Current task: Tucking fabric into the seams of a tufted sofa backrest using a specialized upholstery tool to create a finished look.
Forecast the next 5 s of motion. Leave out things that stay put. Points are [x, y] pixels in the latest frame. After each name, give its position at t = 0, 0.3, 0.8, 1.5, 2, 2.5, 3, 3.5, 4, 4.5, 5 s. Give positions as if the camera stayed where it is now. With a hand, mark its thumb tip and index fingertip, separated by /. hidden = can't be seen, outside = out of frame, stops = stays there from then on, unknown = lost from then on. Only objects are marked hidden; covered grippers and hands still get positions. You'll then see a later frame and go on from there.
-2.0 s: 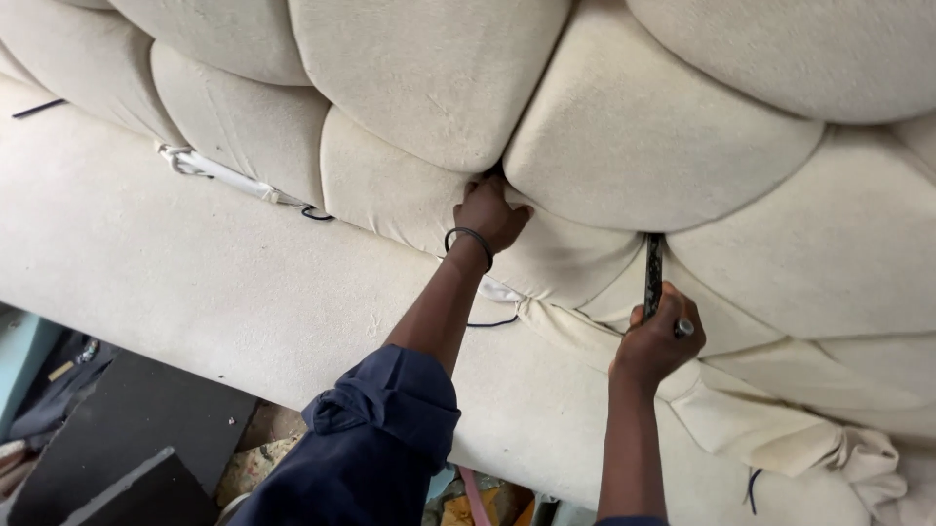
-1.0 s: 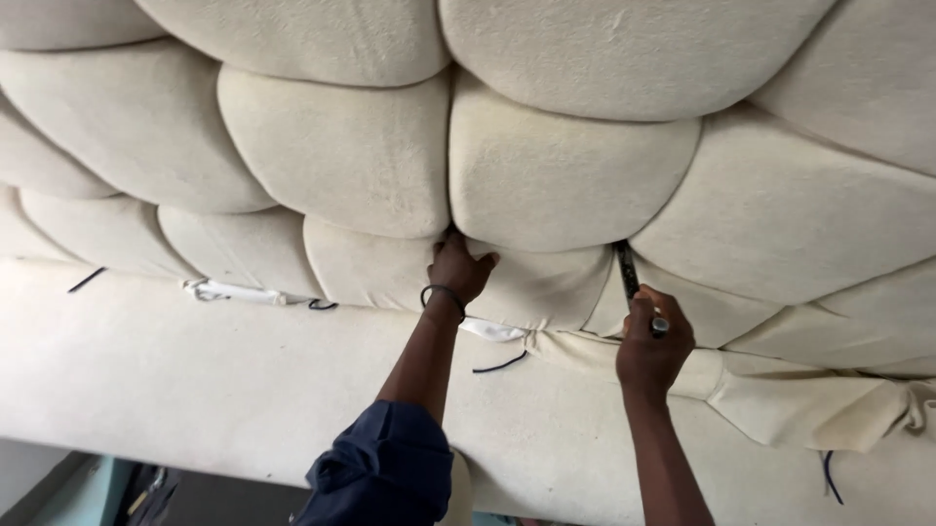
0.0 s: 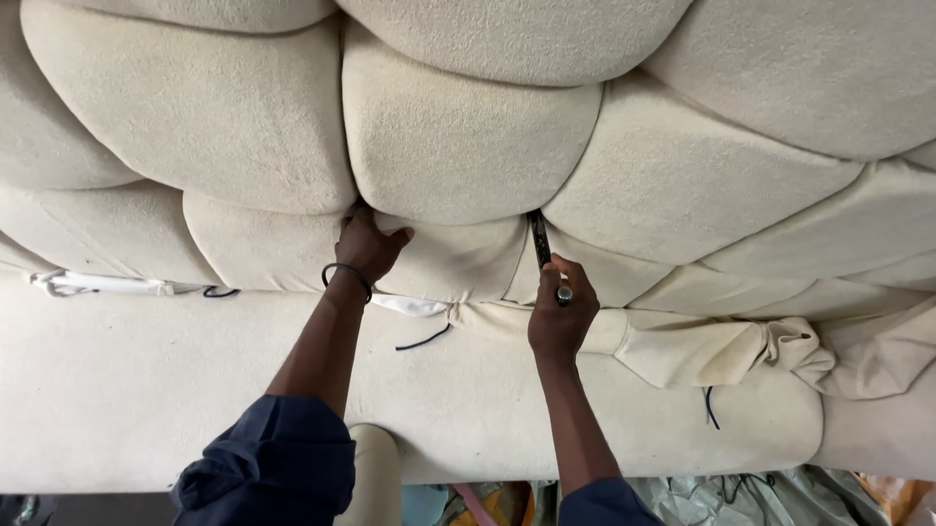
left hand: [414, 229]/[376, 208] [414, 230]/[377, 211] [415, 241]/[381, 211] [436, 284]/[426, 219] [469, 299]/[471, 233] [471, 286]/[482, 215] [502, 292]/[515, 226] [517, 296]/[519, 226] [419, 344]/[403, 302] [498, 277]/[494, 235] [523, 282]/[518, 216]

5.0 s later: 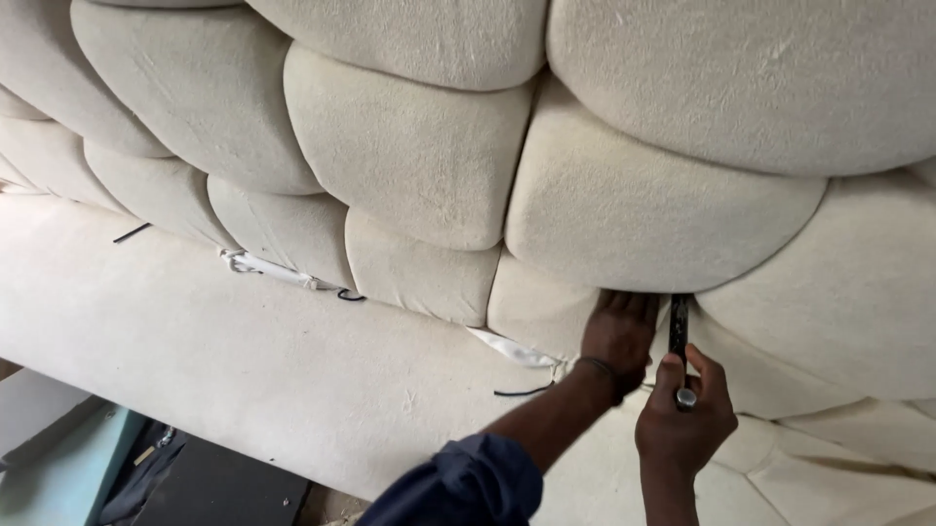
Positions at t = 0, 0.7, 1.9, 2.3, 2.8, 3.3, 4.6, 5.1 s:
black long-nosed upholstery tool: [680, 345] [680, 343] [690, 342] [692, 349] [696, 349] [694, 350] [698, 353] [702, 342]
left hand: [651, 363]/[662, 291] [603, 361]/[612, 297] [559, 351]/[574, 299] [530, 290]/[524, 277] [496, 333]/[493, 299] [522, 335]/[516, 333] [406, 334]/[404, 306] [341, 256]/[363, 268]
right hand: [678, 359]/[686, 351] [679, 360]/[683, 350] [699, 357]/[700, 347] [695, 360]/[696, 352] [704, 368]/[703, 358] [702, 370]/[706, 358] [707, 365]/[709, 351] unknown

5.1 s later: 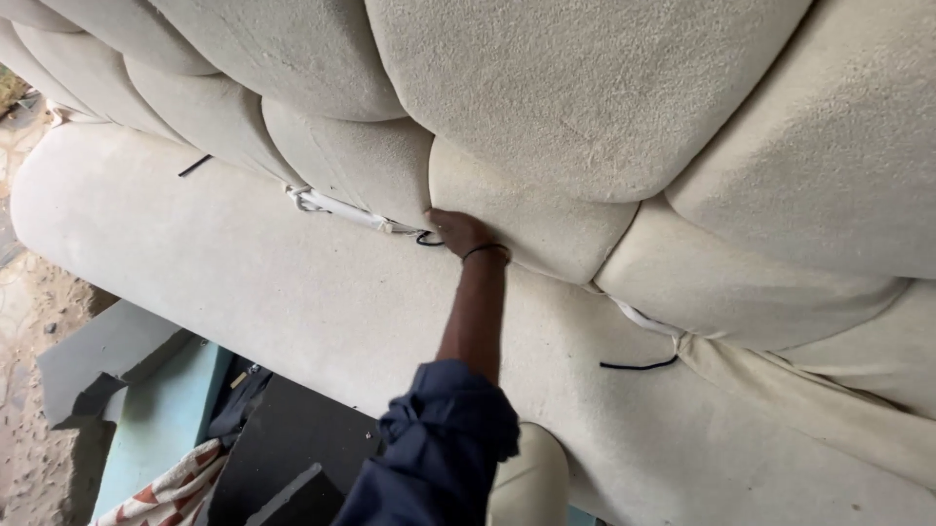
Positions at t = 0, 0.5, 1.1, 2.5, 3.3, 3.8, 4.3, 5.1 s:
left hand: [426, 205]/[447, 215] [471, 270]/[469, 260] [718, 391]/[708, 329] [608, 252]/[653, 251] [628, 256]/[641, 267] [639, 257]/[639, 257] [652, 299]/[649, 284] [649, 289]/[641, 272]

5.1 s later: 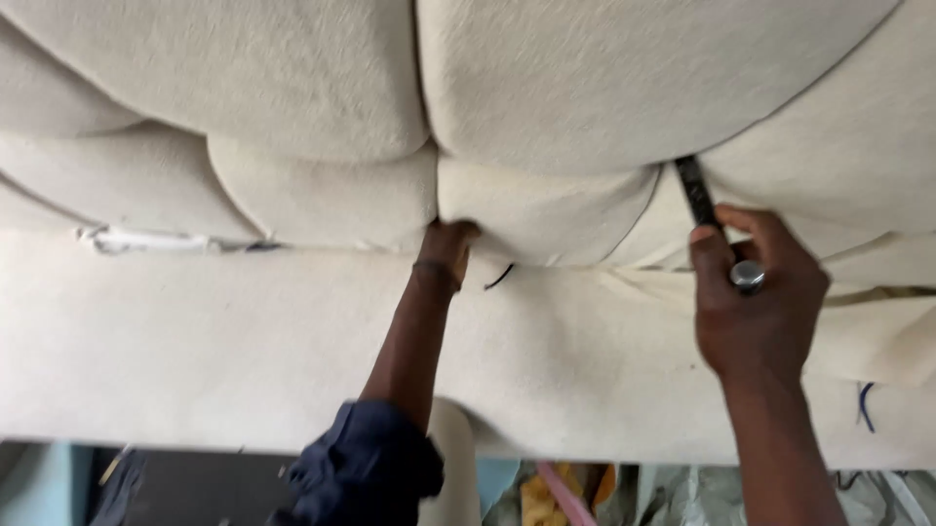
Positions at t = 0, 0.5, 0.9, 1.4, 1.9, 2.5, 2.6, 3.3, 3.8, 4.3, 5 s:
black long-nosed upholstery tool: [705, 216] [702, 203] [690, 211] [689, 216] [679, 205] [687, 211] [701, 204] [707, 218] [703, 222] [686, 225] [795, 434]
left hand: [478, 231]/[469, 217] [534, 260]/[522, 254] [561, 278]/[561, 271] [238, 205]/[293, 196] [250, 239]/[302, 218] [394, 239]/[418, 244] [489, 246]/[468, 255] [613, 310]/[612, 286] [603, 296]/[603, 271] [627, 204]/[652, 166] [616, 186]/[638, 144]
right hand: [705, 224]/[709, 207] [699, 221]/[700, 208] [679, 225]/[693, 210] [690, 221]/[697, 206] [689, 214]/[698, 197] [678, 225]/[690, 206] [699, 225]/[703, 203] [686, 238]/[705, 206] [681, 241]/[693, 213] [672, 250]/[687, 226] [820, 466]/[803, 442]

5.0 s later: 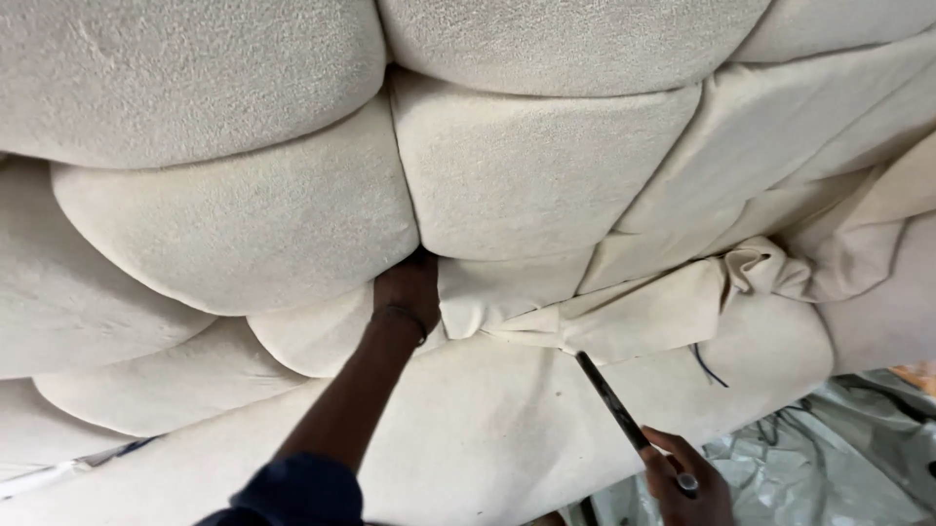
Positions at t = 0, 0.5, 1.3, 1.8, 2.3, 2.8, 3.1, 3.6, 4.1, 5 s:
black long-nosed upholstery tool: [626, 421] [664, 408] [656, 411] [655, 381] [641, 375] [639, 377] [635, 364] [625, 355] [592, 350] [665, 360]
left hand: [422, 277]/[424, 241] [436, 297]/[427, 253] [435, 297]/[428, 257] [437, 299]/[424, 259] [453, 287]/[435, 251] [441, 296]/[437, 253] [447, 296]/[435, 268] [441, 300]/[427, 266] [574, 373]/[574, 317] [629, 277]/[600, 219]
right hand: [646, 441]/[639, 425] [682, 424]/[676, 420] [660, 436]/[667, 419] [674, 391]/[669, 405] [643, 391]/[650, 398] [644, 383]/[649, 391] [635, 367]/[642, 375] [629, 343]/[637, 367] [582, 338]/[608, 363] [657, 374]/[653, 360]

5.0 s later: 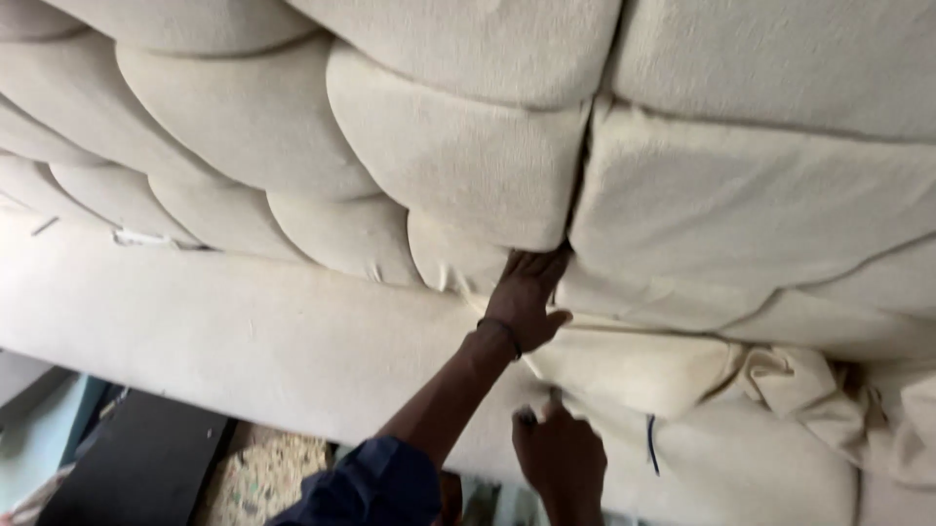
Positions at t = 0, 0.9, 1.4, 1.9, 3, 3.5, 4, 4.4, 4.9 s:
black long-nosed upholstery tool: [553, 399] hidden hidden [586, 354] [684, 520] [665, 476] [668, 412] [642, 298] [606, 314]
left hand: [568, 307]/[569, 237] [573, 311]/[573, 239] [511, 283]/[517, 242] [519, 210]/[536, 157] [572, 203]/[584, 112] [578, 196]/[582, 114] [578, 196]/[583, 137] [560, 205]/[578, 117] [532, 183]/[573, 104]

